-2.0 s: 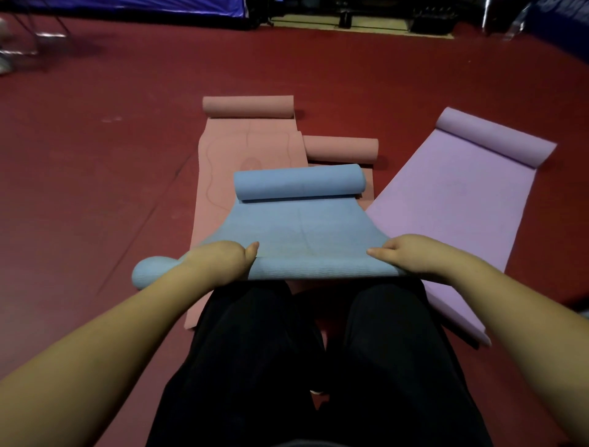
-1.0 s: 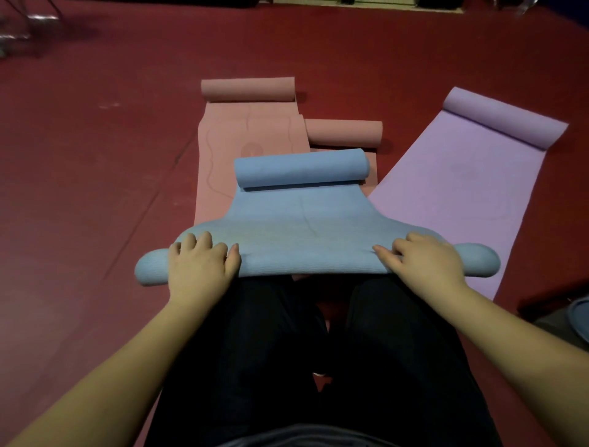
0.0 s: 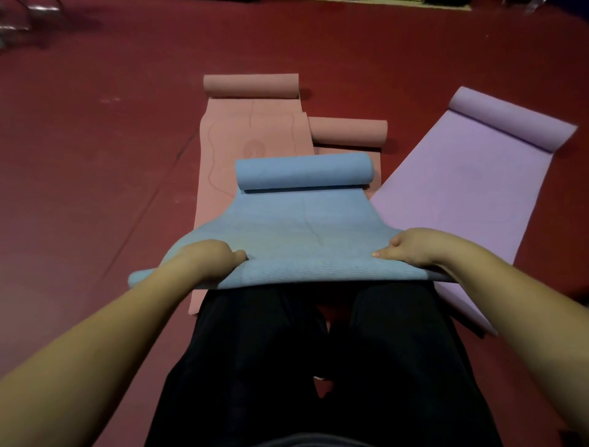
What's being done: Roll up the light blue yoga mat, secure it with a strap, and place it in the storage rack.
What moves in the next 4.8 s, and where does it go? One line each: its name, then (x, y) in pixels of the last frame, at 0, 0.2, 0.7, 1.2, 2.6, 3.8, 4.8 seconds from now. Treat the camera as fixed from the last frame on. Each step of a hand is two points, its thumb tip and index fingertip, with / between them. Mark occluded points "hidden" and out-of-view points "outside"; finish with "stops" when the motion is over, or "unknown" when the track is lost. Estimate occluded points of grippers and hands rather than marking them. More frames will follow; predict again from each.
left hand: (238, 254)/(228, 261) (228, 263)/(236, 240) (243, 255)/(228, 268) (250, 256)/(239, 266) (258, 224)/(248, 246) (250, 227)/(240, 237) (263, 212)/(248, 237)
right hand: (373, 252)/(393, 261) (372, 253)/(398, 260) (371, 250)/(390, 258) (371, 245)/(395, 256) (385, 238)/(400, 254) (369, 238)/(373, 245) (377, 221)/(389, 236)

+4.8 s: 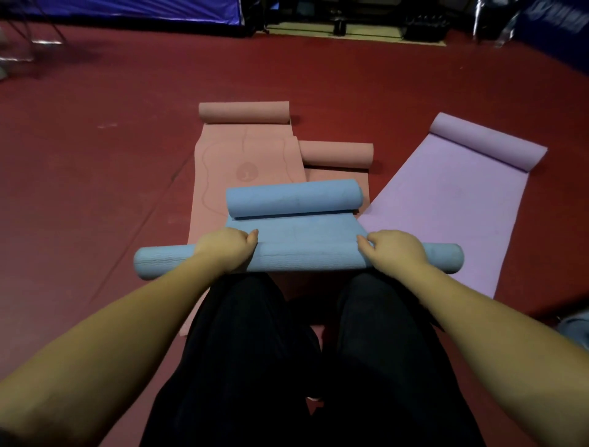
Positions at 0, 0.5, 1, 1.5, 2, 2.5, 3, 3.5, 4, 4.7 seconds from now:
light blue yoga mat: (298, 240) (299, 251) (300, 248) (298, 245) (299, 248) (299, 250) (298, 247) (298, 243) (300, 243) (300, 254)
left hand: (254, 229)/(240, 253) (244, 252)/(239, 248) (254, 253)/(237, 273) (255, 233)/(241, 257) (250, 238)/(243, 248) (246, 235)/(237, 256) (254, 237)/(241, 258) (255, 229)/(245, 247) (256, 226)/(244, 246) (249, 243)/(240, 259)
right hand: (362, 236)/(374, 249) (361, 245)/(372, 254) (360, 244)/(364, 254) (361, 248)/(375, 255) (363, 236)/(379, 254) (352, 242)/(364, 250) (360, 232)/(372, 248) (356, 239)/(371, 250) (357, 228)/(368, 243) (369, 229)/(380, 249)

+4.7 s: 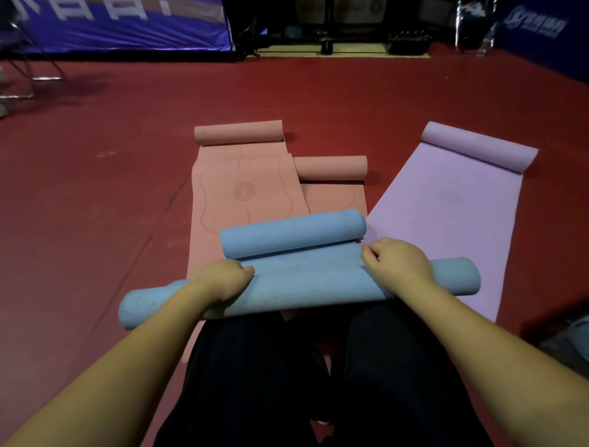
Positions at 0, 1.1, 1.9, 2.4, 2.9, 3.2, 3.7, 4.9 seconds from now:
light blue yoga mat: (298, 274) (298, 265) (297, 270) (297, 268) (296, 262) (297, 272) (295, 274) (296, 266)
left hand: (246, 266)/(238, 282) (241, 253)/(235, 274) (246, 263)/(244, 269) (240, 251)/(230, 271) (247, 249)/(237, 269) (245, 252)/(235, 268) (242, 261)/(239, 274) (250, 256)/(235, 276)
right hand: (365, 245)/(378, 264) (351, 242)/(363, 249) (361, 252)/(373, 268) (352, 254)/(369, 267) (351, 239)/(363, 252) (357, 246)/(367, 248) (355, 233)/(372, 254) (348, 241)/(361, 256)

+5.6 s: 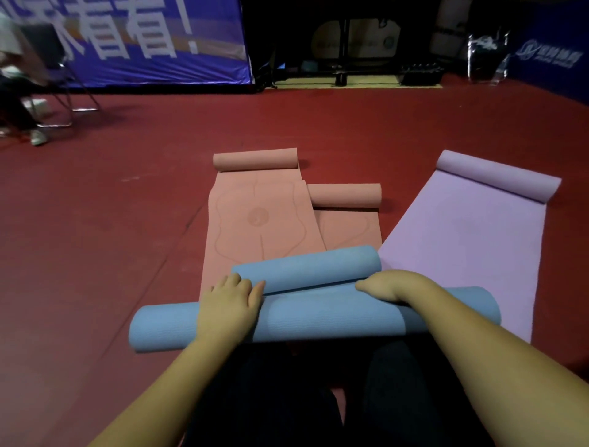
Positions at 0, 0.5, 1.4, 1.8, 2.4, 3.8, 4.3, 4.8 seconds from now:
light blue yoga mat: (313, 304) (314, 301) (312, 313) (311, 309) (308, 305) (308, 310) (306, 304) (301, 311)
left hand: (259, 290)/(245, 304) (266, 296)/(250, 315) (270, 283)/(253, 291) (259, 298)/(244, 316) (271, 282)/(253, 301) (268, 298)/(249, 314) (274, 275)/(258, 295) (273, 276)/(253, 285)
right hand: (360, 283)/(366, 288) (361, 272)/(374, 291) (366, 281)/(380, 290) (355, 283)/(368, 284) (361, 294)/(379, 302) (351, 282)/(361, 284) (354, 290)/(372, 297) (355, 276)/(370, 284)

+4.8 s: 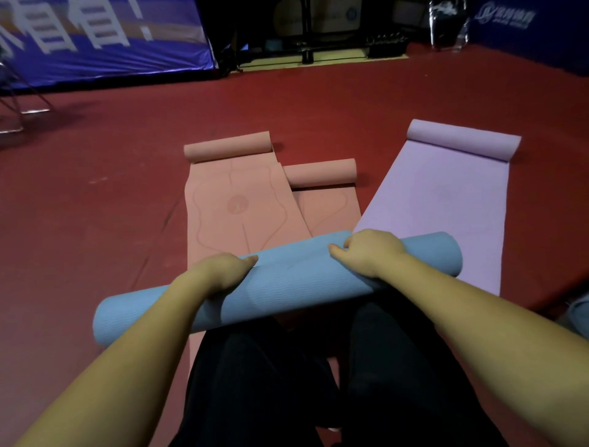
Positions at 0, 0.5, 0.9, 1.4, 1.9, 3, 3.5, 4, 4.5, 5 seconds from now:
light blue yoga mat: (283, 282) (286, 286) (288, 281) (283, 279) (284, 277) (302, 278) (294, 277) (288, 276) (289, 274) (291, 283)
left hand: (253, 253)/(235, 265) (245, 266)/(234, 284) (255, 269)/(239, 285) (259, 252)/(245, 273) (260, 270)/(242, 281) (259, 262)/(239, 279) (261, 252)/(243, 275) (260, 245)/(248, 267) (260, 245)/(243, 266) (266, 254)/(250, 267)
right hand: (331, 243)/(347, 249) (326, 250)/(338, 252) (323, 243)/(334, 251) (328, 248)/(345, 253) (326, 241)/(344, 250) (327, 248)/(334, 257) (327, 233)/(341, 243) (325, 249)/(346, 256) (325, 233)/(343, 241) (329, 246)/(338, 259)

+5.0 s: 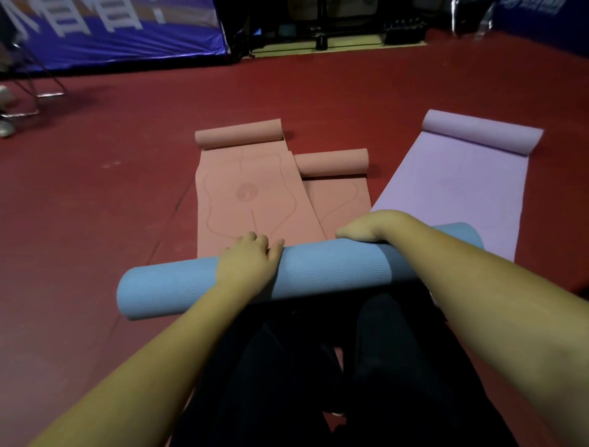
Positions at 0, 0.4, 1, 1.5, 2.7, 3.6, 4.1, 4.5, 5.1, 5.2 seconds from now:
left hand: (278, 239)/(261, 252) (279, 236)/(263, 259) (279, 225)/(263, 246) (280, 233)/(262, 250) (281, 238)/(265, 256) (282, 242)/(261, 255) (285, 229)/(265, 251) (284, 238)/(266, 253) (286, 227)/(271, 245) (287, 226)/(272, 243)
right hand: (341, 233)/(349, 247) (337, 213)/(350, 230) (333, 235)/(357, 240) (332, 225)/(354, 236) (337, 205)/(359, 230) (335, 226)/(356, 239) (348, 219)/(361, 228) (343, 228)/(350, 239) (329, 229)/(354, 237) (328, 234)/(353, 235)

